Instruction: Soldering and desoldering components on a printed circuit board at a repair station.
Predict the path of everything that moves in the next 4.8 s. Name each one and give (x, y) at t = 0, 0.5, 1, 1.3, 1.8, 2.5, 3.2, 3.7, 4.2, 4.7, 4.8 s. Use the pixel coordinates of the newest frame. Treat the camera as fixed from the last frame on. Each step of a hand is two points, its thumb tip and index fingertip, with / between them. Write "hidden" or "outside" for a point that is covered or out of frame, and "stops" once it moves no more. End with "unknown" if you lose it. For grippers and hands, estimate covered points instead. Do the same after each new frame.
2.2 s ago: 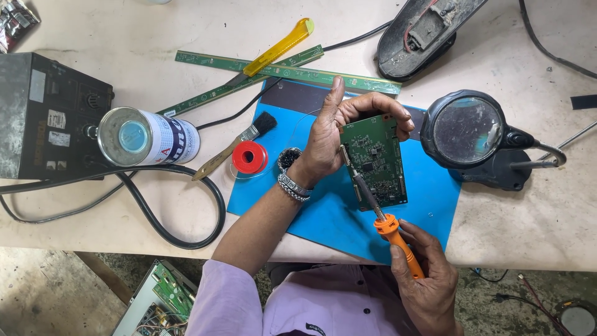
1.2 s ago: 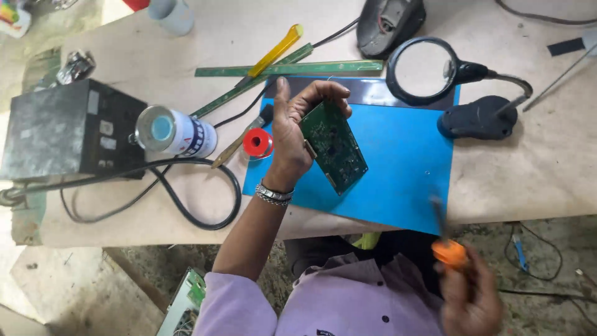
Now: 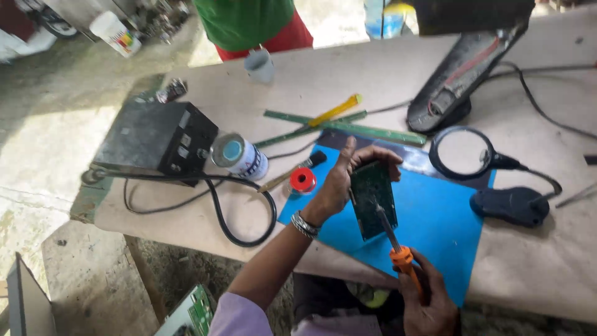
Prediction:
green rectangular circuit board: (373, 200) (370, 196) (371, 196) (372, 196) (372, 197) (391, 184) (380, 176) (380, 178) stops
orange-handled soldering iron: (401, 257) (389, 257) (389, 258) (391, 258) (399, 260) (474, 328) (396, 239) (396, 239) (396, 239) outside (523, 318)
left hand: (350, 140)/(398, 164) (345, 138)/(391, 160) (350, 138)/(397, 162) (351, 139)/(398, 162) (350, 139)/(397, 162) (376, 117)/(421, 152) (359, 118)/(406, 143) stops
right hand: (403, 272)/(415, 250) (393, 276)/(402, 251) (392, 275)/(401, 251) (394, 276)/(404, 252) (403, 279)/(415, 255) (475, 332)/(491, 328) (396, 256)/(409, 238) (398, 256)/(409, 237) (397, 257)/(408, 239) (430, 268)/(447, 257) (430, 270)/(447, 258)

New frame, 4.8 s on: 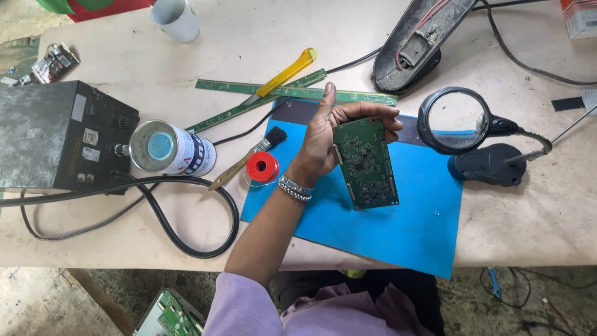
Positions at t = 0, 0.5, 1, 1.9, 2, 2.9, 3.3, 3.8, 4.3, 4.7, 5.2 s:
orange-handled soldering iron: (532, 299) (413, 235) (381, 217) stops
right hand: (425, 255)/(440, 238) (417, 256)/(434, 235) (385, 237)/(396, 214) (383, 238)/(394, 215) (383, 239)/(395, 215) (385, 241)/(396, 218) stops

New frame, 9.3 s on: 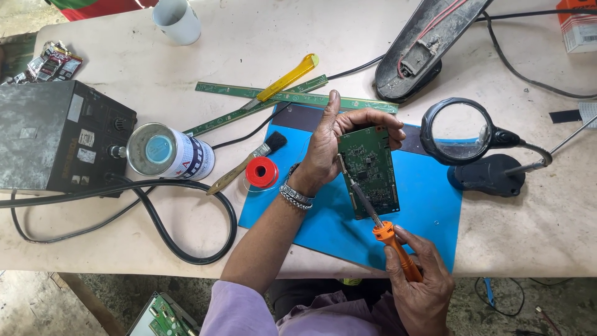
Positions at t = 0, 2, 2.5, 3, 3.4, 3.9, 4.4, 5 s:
green rectangular circuit board: (368, 172) (394, 159) (403, 149) stops
orange-handled soldering iron: (384, 231) (479, 292) (428, 251) (423, 212) (416, 206) (413, 207) (410, 208) (406, 210)
left hand: (333, 92)/(397, 126) (364, 74)/(422, 101) (373, 67)/(430, 93) stops
right hand: (388, 254)/(399, 230) (476, 319)/(498, 293) (459, 297)/(440, 264) (426, 243)/(442, 214) (423, 236)/(433, 213) (418, 238)/(431, 215) (414, 240)/(426, 218) (410, 243)/(424, 219)

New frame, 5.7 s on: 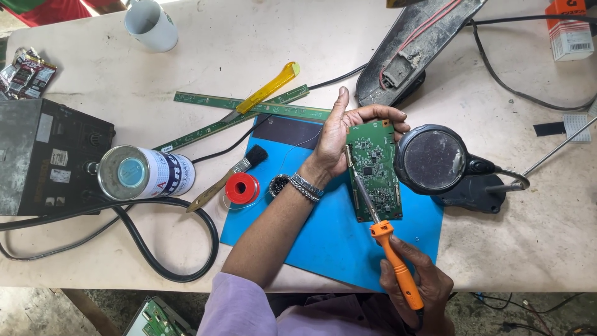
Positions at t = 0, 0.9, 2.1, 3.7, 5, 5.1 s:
green rectangular circuit board: (373, 171) (373, 170) (374, 170) (357, 176) (349, 176) (349, 178)
orange-handled soldering iron: (382, 231) (383, 231) (378, 231) (451, 311) (374, 238) (371, 235)
left hand: (343, 87)/(401, 116) (343, 86)/(401, 116) (343, 87)/(401, 116) (318, 87)/(382, 117) (312, 89)/(375, 122) (312, 91)/(376, 124)
right hand: (384, 263)/(398, 241) (384, 264)/(400, 243) (375, 264)/(392, 244) outside/(473, 327) (378, 266)/(397, 235) (375, 266)/(390, 235)

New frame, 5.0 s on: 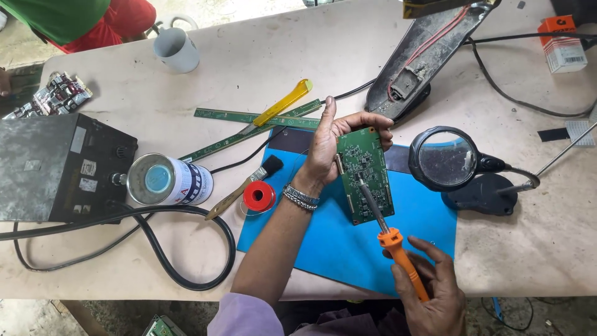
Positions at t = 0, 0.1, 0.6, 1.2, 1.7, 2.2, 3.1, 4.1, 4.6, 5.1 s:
orange-handled soldering iron: (390, 239) (387, 235) (379, 232) stops
right hand: (396, 266)/(412, 236) (393, 265)/(406, 235) (386, 258)/(395, 232) stops

